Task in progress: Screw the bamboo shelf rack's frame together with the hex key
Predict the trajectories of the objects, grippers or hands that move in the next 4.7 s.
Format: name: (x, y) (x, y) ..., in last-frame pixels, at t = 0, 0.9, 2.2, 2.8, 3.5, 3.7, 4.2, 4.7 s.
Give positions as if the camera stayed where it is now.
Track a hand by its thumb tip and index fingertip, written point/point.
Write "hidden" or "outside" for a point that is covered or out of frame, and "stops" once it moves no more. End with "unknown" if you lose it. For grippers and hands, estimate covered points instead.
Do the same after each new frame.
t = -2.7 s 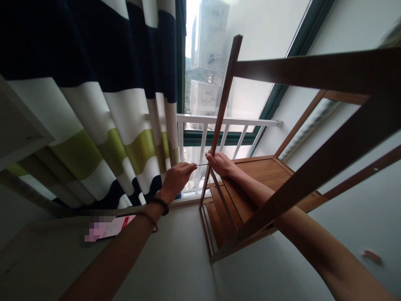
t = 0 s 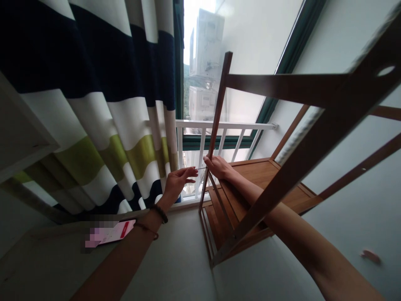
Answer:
left hand: (193, 169)/(195, 168) (198, 168)/(199, 172) (196, 171)/(199, 172) (199, 169)/(201, 174) (205, 163)/(205, 175) (205, 163)/(205, 174) (202, 163)/(200, 171) (196, 167)/(196, 175)

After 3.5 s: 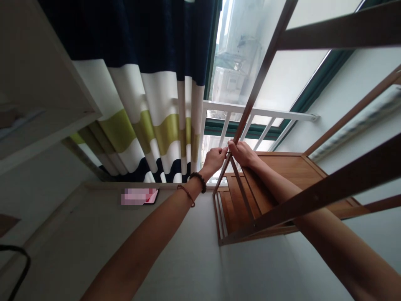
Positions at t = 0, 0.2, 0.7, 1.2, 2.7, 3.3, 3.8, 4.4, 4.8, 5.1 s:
left hand: (228, 147)/(226, 159) (228, 147)/(225, 159) (225, 147)/(222, 155) (218, 149)/(217, 158) (219, 148)/(217, 157) (218, 148)/(219, 158) (218, 147)/(215, 153) (217, 151)/(211, 160) (222, 150)/(218, 154) (221, 151)/(218, 156)

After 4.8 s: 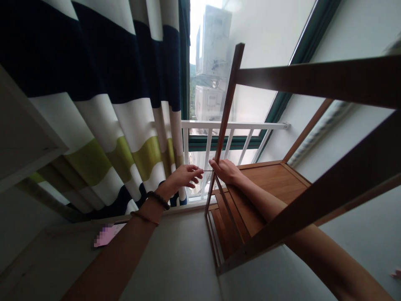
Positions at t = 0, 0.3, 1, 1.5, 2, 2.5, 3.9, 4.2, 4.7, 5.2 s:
left hand: (205, 171)/(203, 175) (205, 171)/(203, 177) (204, 171)/(202, 177) (211, 170)/(208, 177) (212, 170)/(207, 171) (208, 168)/(208, 169) (209, 172)/(207, 178) (211, 172)/(208, 175) (209, 173)/(207, 175) (208, 175)/(209, 169)

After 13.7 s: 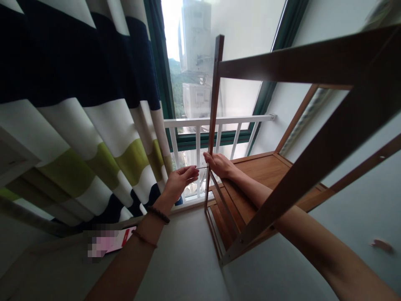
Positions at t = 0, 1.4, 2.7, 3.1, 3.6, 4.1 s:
right hand: (204, 154)/(206, 164) (204, 153)/(205, 163) (202, 157)/(205, 164) (210, 173)/(219, 171) (207, 173)/(218, 171) (208, 173)/(215, 171)

